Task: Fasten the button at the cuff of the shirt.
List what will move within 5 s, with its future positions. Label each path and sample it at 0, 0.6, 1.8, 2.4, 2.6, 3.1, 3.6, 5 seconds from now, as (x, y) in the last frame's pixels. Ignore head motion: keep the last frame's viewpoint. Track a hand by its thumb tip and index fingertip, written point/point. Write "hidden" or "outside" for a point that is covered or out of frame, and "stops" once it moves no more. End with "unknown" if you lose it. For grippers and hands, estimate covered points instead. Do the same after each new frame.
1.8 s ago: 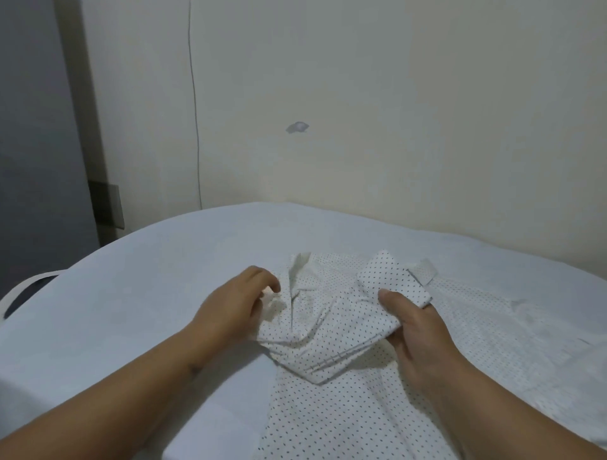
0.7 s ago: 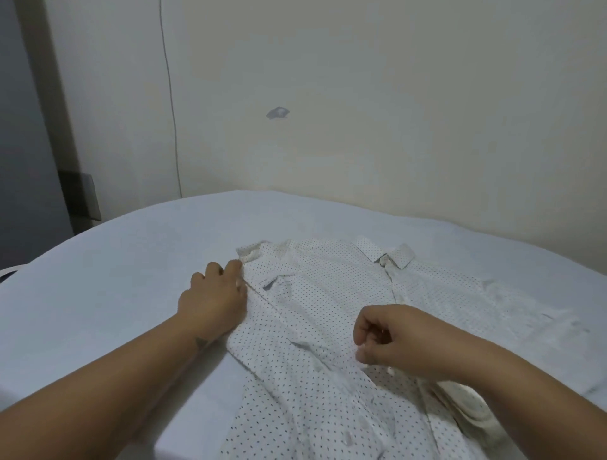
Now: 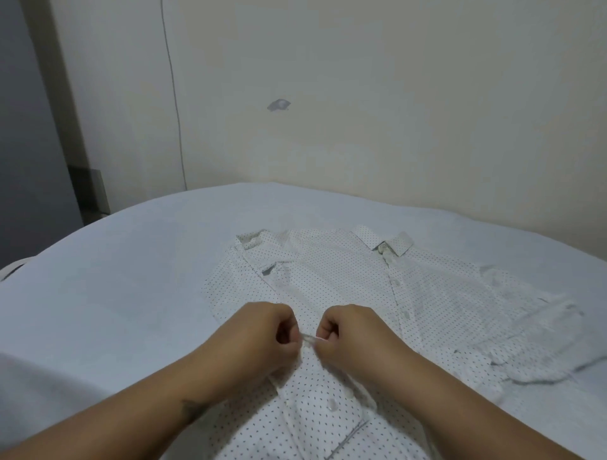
white polka-dot shirt: (398, 332) (405, 341) (403, 347) (402, 351) (402, 352) (403, 354) (402, 353) (407, 348)
left hand: (298, 338)/(292, 345) (307, 342)/(304, 348) (307, 345)/(304, 344) (302, 337)/(292, 327) (300, 339)/(292, 328) (300, 341)/(292, 330) (299, 345)/(295, 327) (302, 349)/(304, 333)
right hand: (309, 339)/(317, 343) (322, 345)/(313, 345) (316, 339)/(309, 346) (304, 347)/(310, 351) (304, 347)/(310, 351) (302, 348)/(308, 351) (303, 343)/(305, 348) (332, 350)/(323, 345)

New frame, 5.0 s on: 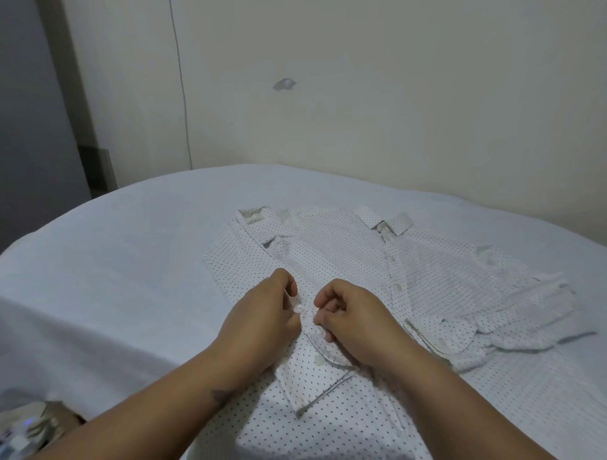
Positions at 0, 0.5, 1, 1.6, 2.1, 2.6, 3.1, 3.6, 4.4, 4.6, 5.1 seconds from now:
white polka-dot shirt: (395, 311) (405, 314) (408, 319) (409, 317) (411, 317) (411, 316) (407, 319) (408, 320) (411, 299) (412, 293) (417, 288)
left hand: (296, 311)/(298, 295) (313, 317)/(309, 317) (330, 365)/(324, 358) (327, 350)/(319, 351) (327, 353)/(322, 341) (329, 350)/(330, 329) (332, 356)/(333, 343) (322, 356)/(323, 354) (316, 321)/(307, 335) (318, 349)/(314, 325) (328, 358)/(314, 325)
right hand: (324, 312)/(315, 307) (321, 370)/(330, 350) (334, 336)/(336, 350) (328, 334)/(327, 349) (330, 338)/(324, 347) (326, 350)/(324, 352) (323, 353)/(327, 359) (326, 352)/(328, 357) (325, 324)/(341, 328) (333, 316)/(349, 320) (335, 326)/(340, 290)

